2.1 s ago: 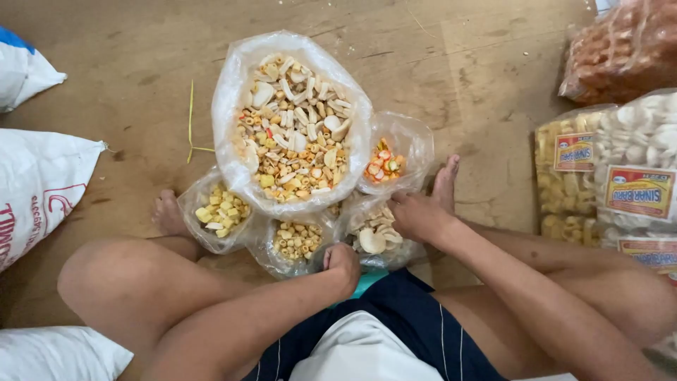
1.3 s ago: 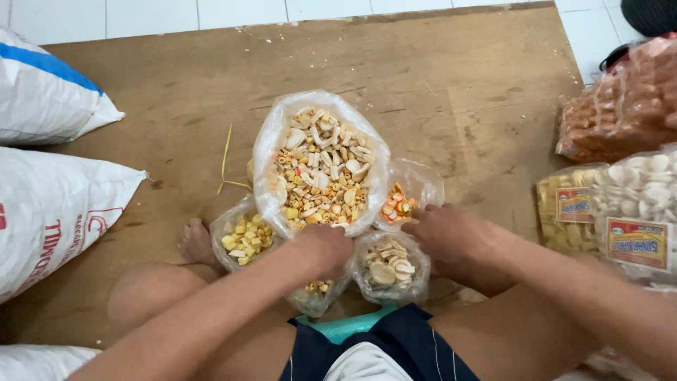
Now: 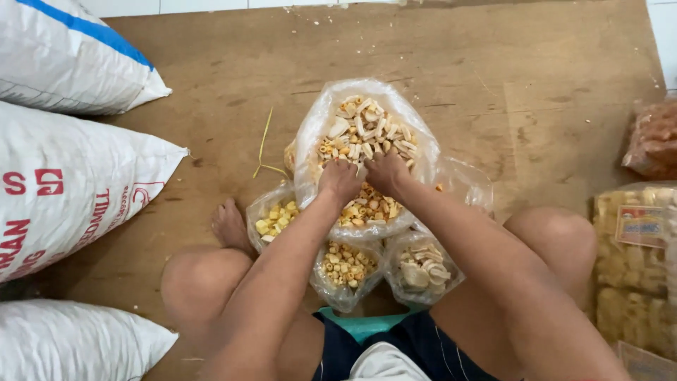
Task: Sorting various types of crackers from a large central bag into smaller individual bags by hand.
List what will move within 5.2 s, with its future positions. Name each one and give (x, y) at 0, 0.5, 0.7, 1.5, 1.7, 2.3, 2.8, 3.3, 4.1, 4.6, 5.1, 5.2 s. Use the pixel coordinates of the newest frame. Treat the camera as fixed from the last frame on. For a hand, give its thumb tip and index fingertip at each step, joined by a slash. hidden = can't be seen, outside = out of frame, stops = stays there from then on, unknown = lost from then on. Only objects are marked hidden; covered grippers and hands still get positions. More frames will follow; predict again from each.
left hand: (353, 185)/(350, 183) (358, 179)/(353, 172) (352, 183)/(351, 180) (353, 211)/(358, 205) (357, 237)/(361, 231) (390, 254)/(397, 241) (385, 257)/(393, 243) (415, 240)/(405, 202) (344, 220)/(349, 213) (356, 195)/(359, 189) (350, 203)/(351, 199) (346, 201)/(347, 199)
right hand: (379, 179)/(376, 178) (370, 178)/(374, 181) (371, 175)/(376, 180) (428, 206)/(423, 199) (442, 260)/(436, 254) (402, 253)/(399, 236) (433, 280)/(424, 261) (402, 235)/(400, 218) (443, 256)/(431, 247) (398, 185)/(395, 180) (401, 180)/(397, 180) (397, 179)/(393, 178)

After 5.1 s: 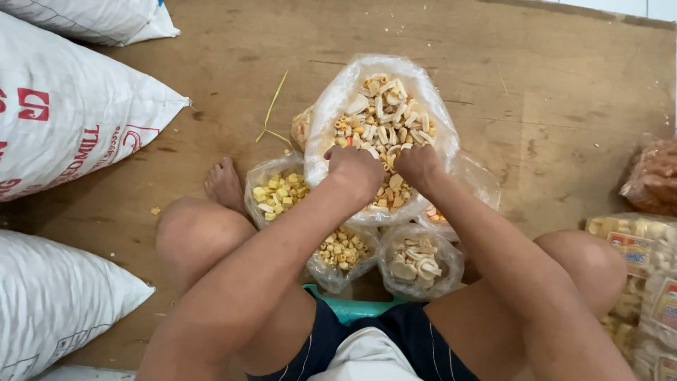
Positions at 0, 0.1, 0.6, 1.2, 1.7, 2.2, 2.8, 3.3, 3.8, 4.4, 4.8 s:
large round beige cracker: hidden hidden (400, 143) (430, 157) (438, 173) (426, 231) (425, 266) stops
left hand: (363, 182)/(363, 179) (359, 180)/(359, 178) (377, 183)/(369, 108) (413, 181)/(420, 141) (410, 186)/(427, 157) (389, 224)/(407, 199) (370, 198)/(371, 172) (345, 205)/(346, 181) (361, 210)/(360, 184) (374, 213)/(379, 173) (424, 219)/(413, 200)
right hand: (410, 169)/(406, 169) (407, 168)/(403, 166) (435, 160)/(414, 132) (452, 169)/(450, 146) (450, 196)/(450, 147) (429, 249)/(443, 224) (420, 213)/(417, 199) (397, 182)/(382, 159) (403, 171)/(399, 166) (399, 196)/(399, 185) (427, 226)/(432, 213)

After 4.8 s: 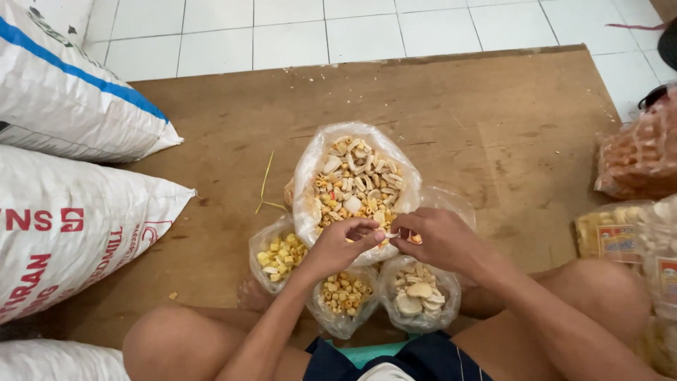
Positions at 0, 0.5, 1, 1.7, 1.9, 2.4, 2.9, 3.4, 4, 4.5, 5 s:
bunch of white crackers: (388, 236) (399, 246) (389, 254) (396, 282) (387, 268) (387, 262) (379, 254) (390, 257) (384, 254) (395, 269) hidden
left hand: (385, 236)/(379, 225) (394, 247)/(390, 227) (403, 262)/(390, 238) (405, 305)/(402, 277) (402, 284)/(391, 257) (396, 274)/(385, 248) (389, 260)/(381, 238) (400, 271)/(390, 244) (381, 252)/(384, 232) (379, 259)/(376, 256) (360, 248)/(354, 238)
right hand: (397, 243)/(399, 232) (392, 251)/(401, 245) (396, 269)/(391, 251) (400, 304)/(380, 284) (394, 289)/(382, 262) (396, 278)/(384, 253) (397, 268)/(394, 258) (391, 277)/(385, 257) (380, 273)/(376, 240) (396, 288)/(394, 262) (422, 293)/(408, 269)

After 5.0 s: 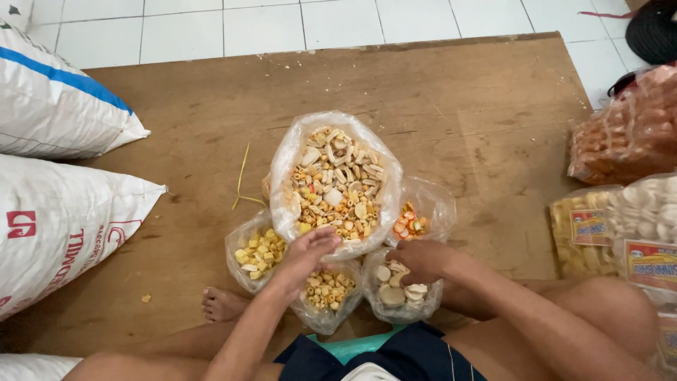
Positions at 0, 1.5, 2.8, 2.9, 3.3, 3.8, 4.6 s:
round off-white cracker: hidden (327, 199) (372, 224) (370, 219) (365, 204) (374, 208) (366, 221)
left hand: (340, 242)/(334, 231) (289, 149)/(285, 144) (390, 243)/(368, 195) (385, 248)/(366, 205) (353, 199)/(374, 196) (372, 215)/(387, 214) (360, 220)/(372, 211)
right hand: (403, 284)/(390, 261) (334, 207)/(334, 202) (382, 238)/(368, 211) (375, 237)/(372, 200) (362, 227)/(369, 188) (380, 208)/(370, 192) (370, 235)/(360, 219)

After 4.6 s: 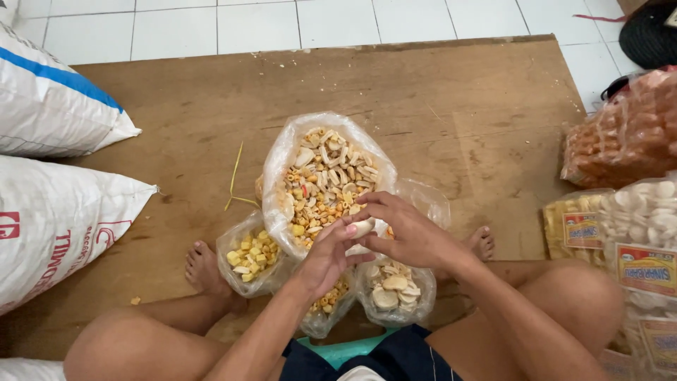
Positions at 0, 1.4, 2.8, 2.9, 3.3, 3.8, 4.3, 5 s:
left hand: (354, 226)/(367, 216) (365, 227)/(382, 215) (324, 204)/(324, 197) (321, 197)/(321, 190) (317, 184)/(316, 177) (322, 188)/(320, 181) stops
right hand: (365, 243)/(355, 226) (371, 226)/(358, 215) (385, 236)/(381, 230) (375, 226)/(372, 222) (347, 217)/(338, 209) (341, 215)/(333, 211) (337, 216)/(331, 212) (342, 221)/(337, 218)

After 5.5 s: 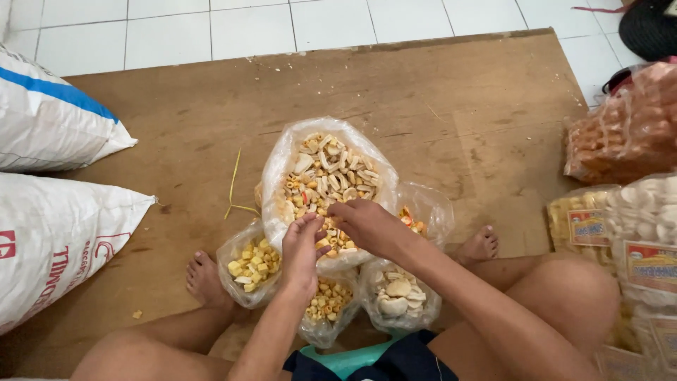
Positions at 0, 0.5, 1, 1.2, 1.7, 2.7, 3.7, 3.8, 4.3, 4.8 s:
handful of small orange crackers: hidden (366, 231) (374, 229) (374, 229) (372, 229) (367, 229) (368, 235) (362, 240) (326, 294) hidden
left hand: (322, 219)/(317, 216) (356, 233)/(361, 230) (357, 233)/(362, 227) (357, 232)/(360, 226) (362, 232)/(354, 219) (351, 226)/(344, 213) (331, 214)/(330, 209) (326, 216)/(330, 212) (301, 203)/(304, 201) (294, 199)/(296, 197)
right hand: (340, 227)/(329, 213) (365, 243)/(357, 228) (369, 240)/(362, 225) (368, 240)/(360, 223) (368, 239)/(361, 223) (361, 239)/(351, 219) (364, 250)/(346, 225) (361, 254)/(344, 230) (323, 306)/(309, 291) (348, 247)/(338, 240)

